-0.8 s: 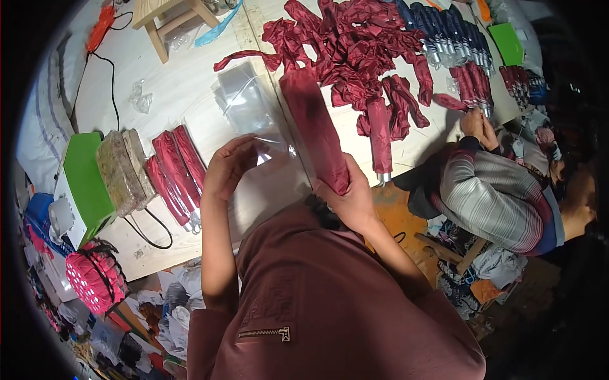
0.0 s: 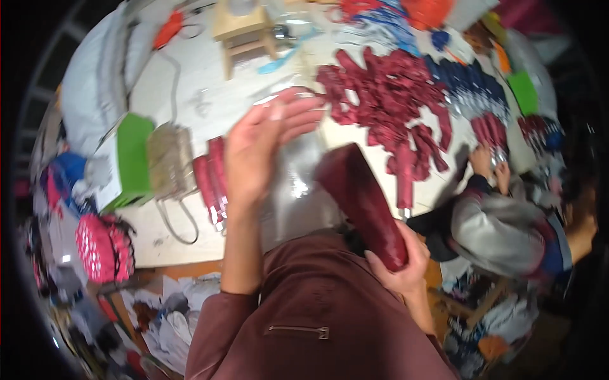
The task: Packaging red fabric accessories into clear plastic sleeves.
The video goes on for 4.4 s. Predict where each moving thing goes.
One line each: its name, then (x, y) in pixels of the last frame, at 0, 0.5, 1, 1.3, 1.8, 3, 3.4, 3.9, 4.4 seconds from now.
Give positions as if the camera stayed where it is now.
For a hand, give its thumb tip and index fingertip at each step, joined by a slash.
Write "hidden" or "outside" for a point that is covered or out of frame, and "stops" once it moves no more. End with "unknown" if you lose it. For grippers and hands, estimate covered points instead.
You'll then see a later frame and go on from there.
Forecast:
folded red umbrella: (362, 204) (350, 213) (368, 200) (337, 201) (338, 177) (218, 180) stops
clear plastic sleeve: (290, 100) (290, 117) (307, 122) (297, 122) (332, 162) (218, 180) stops
clear plastic sleeve: hidden hidden hidden hidden hidden (297, 145) (297, 145) (295, 147) (298, 158)
left hand: (280, 106)/(297, 95) (274, 116)/(289, 109) (324, 181)/(329, 152) (307, 177)/(294, 139) (345, 215)/(352, 178) (225, 196)/(210, 183) (304, 162)/(294, 167) (290, 168)/(288, 168) (277, 171)/(284, 168)
right hand: (365, 255)/(385, 219) (365, 261)/(381, 229) (371, 249)/(393, 218) (346, 251)/(364, 217) (348, 238)/(362, 200) (327, 228)/(325, 205) (347, 223)/(349, 207) (393, 201)/(404, 193) (391, 199)/(391, 196)

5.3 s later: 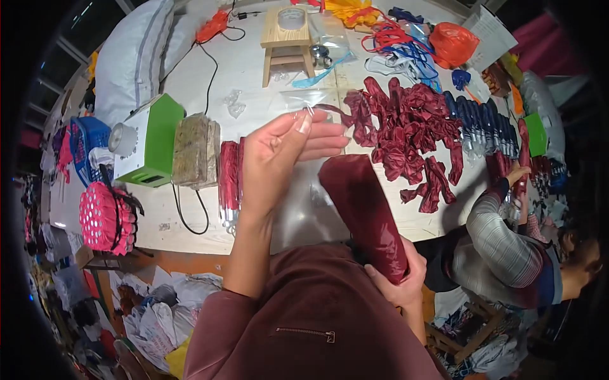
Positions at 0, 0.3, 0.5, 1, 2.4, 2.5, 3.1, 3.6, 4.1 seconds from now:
folded red umbrella: (366, 215) (351, 219) (352, 214) (368, 202) (296, 157) (262, 152) (235, 169) (242, 171) (242, 171)
clear plastic sleeve: (312, 109) (299, 108) (312, 107) (334, 141) (295, 157) (262, 152) (235, 169) (242, 171) (242, 171)
left hand: (306, 121)/(323, 115) (302, 111)/(312, 106) (303, 106)/(310, 102) (329, 158)/(330, 127) (316, 188)/(305, 169) (281, 183)/(265, 160) (246, 178)/(232, 163) (320, 185)/(310, 193) (308, 180)/(302, 187)
right hand: (370, 267)/(387, 234) (364, 269)/(379, 233) (364, 265)/(379, 230) (370, 257)/(382, 224) (341, 234)/(341, 206) (342, 227)/(338, 201) (326, 354)/(283, 353) (370, 287)/(340, 286) (330, 240)/(318, 219)

